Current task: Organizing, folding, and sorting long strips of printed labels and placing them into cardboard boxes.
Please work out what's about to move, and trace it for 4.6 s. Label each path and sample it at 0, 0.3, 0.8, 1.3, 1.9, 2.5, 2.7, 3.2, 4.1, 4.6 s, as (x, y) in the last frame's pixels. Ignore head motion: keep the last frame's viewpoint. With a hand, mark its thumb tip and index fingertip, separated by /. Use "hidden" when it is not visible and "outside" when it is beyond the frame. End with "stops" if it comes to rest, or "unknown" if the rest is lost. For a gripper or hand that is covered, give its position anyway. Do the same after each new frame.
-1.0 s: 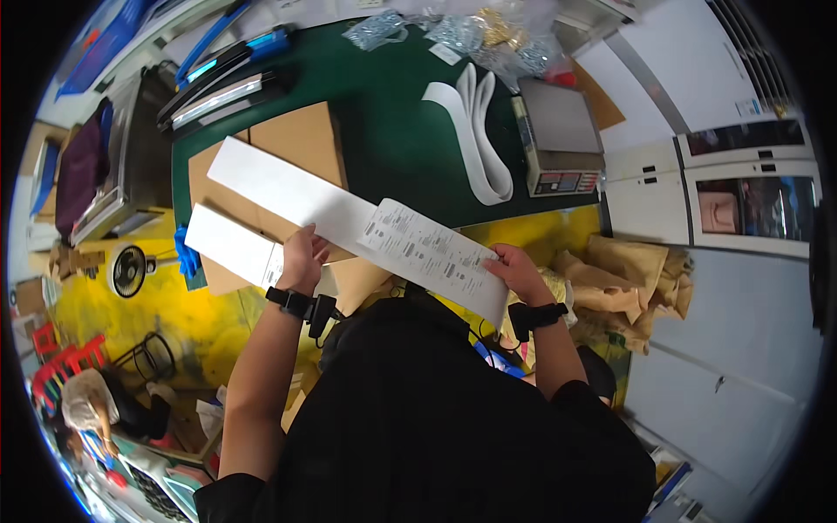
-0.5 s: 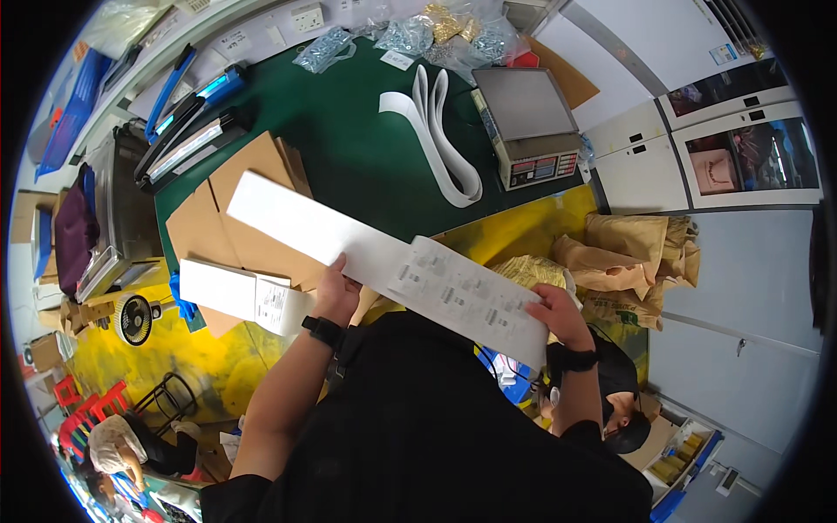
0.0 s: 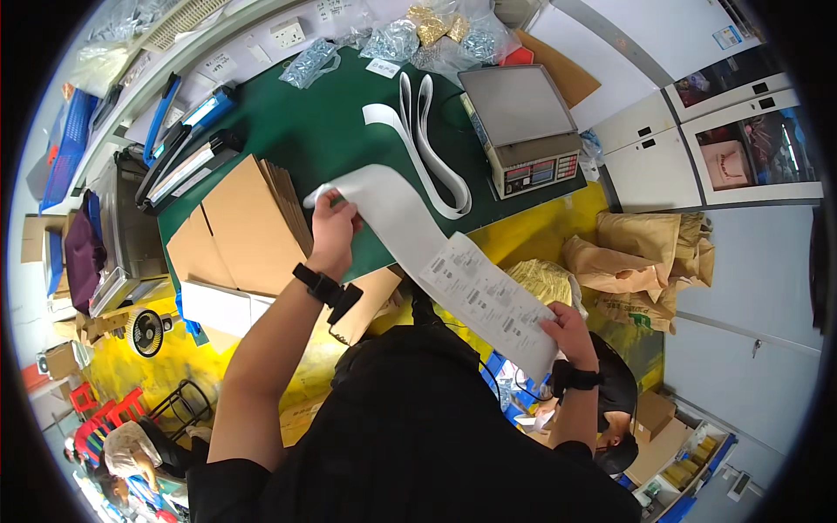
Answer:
long white printed label strip: (429, 254) (390, 188) (340, 174) (327, 176) (333, 172) stops
folded stack of white labels: (232, 311) (232, 311) (232, 311) (232, 311) (239, 308) (236, 321) (248, 340) (244, 352) (296, 403) (356, 413)
left hand: (353, 205)/(346, 191) (311, 121)/(302, 107) (325, 279)/(331, 270) (322, 310)/(329, 303) (255, 324)/(264, 323) (258, 340)/(261, 340) (245, 347)/(250, 340) (230, 341)/(236, 325) (298, 433)/(271, 401) (326, 394)/(326, 380)
right hand: (541, 322)/(539, 317) (483, 264)/(484, 257) (398, 218)/(407, 219) (407, 240)/(411, 221) (297, 307)/(297, 297) (248, 310)/(254, 305) (259, 332)/(264, 327) (277, 381)/(274, 365) (296, 387)/(286, 376) (349, 398)/(332, 380)

